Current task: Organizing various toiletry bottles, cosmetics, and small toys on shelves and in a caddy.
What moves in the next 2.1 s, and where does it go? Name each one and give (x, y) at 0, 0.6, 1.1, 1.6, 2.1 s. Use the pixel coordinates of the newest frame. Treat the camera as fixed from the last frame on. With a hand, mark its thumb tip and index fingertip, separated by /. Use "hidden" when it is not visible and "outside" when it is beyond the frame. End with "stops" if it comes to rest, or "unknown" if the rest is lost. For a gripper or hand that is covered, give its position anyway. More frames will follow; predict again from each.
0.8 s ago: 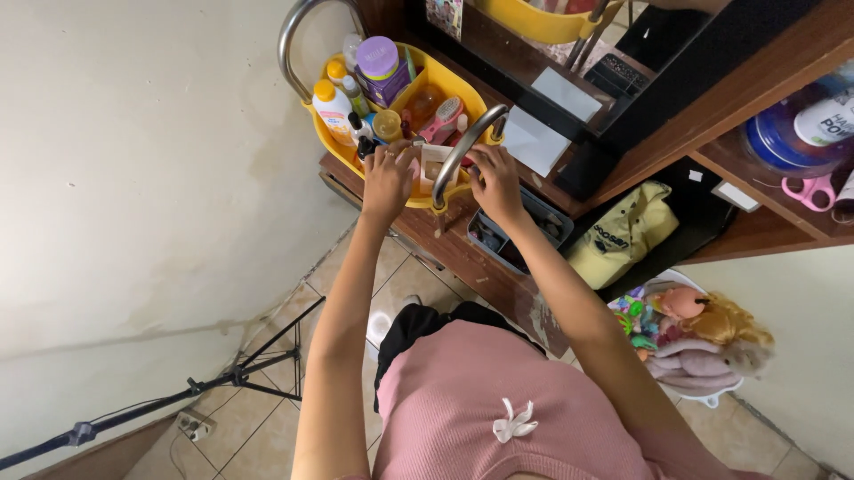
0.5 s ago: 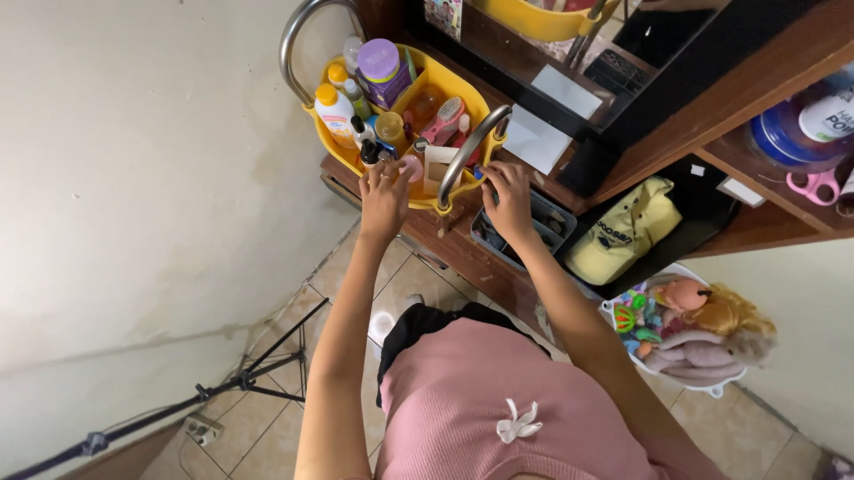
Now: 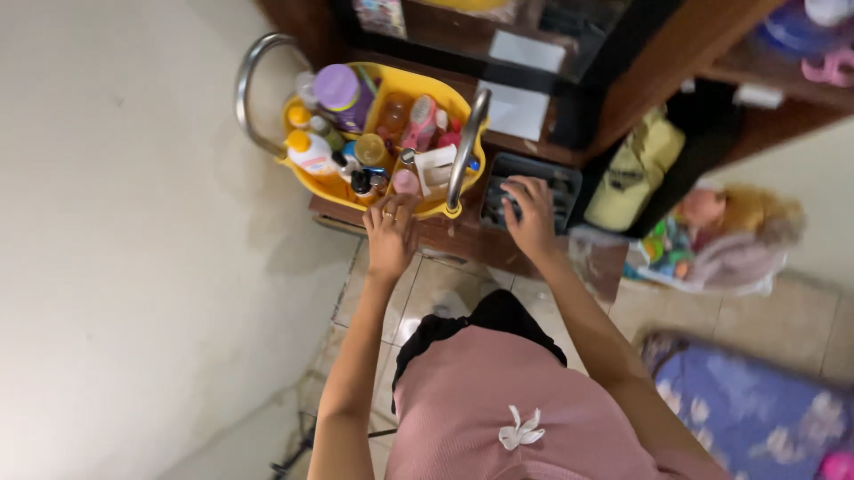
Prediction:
left hand: (414, 219)/(415, 195) (522, 247)/(534, 230) (528, 227)/(525, 211) (522, 199)/(521, 174) (522, 187)/(523, 157)
right hand: (504, 198)/(504, 185) (620, 238)/(618, 223) (577, 233)/(577, 226) (556, 184)/(557, 167) (554, 186)/(551, 164)

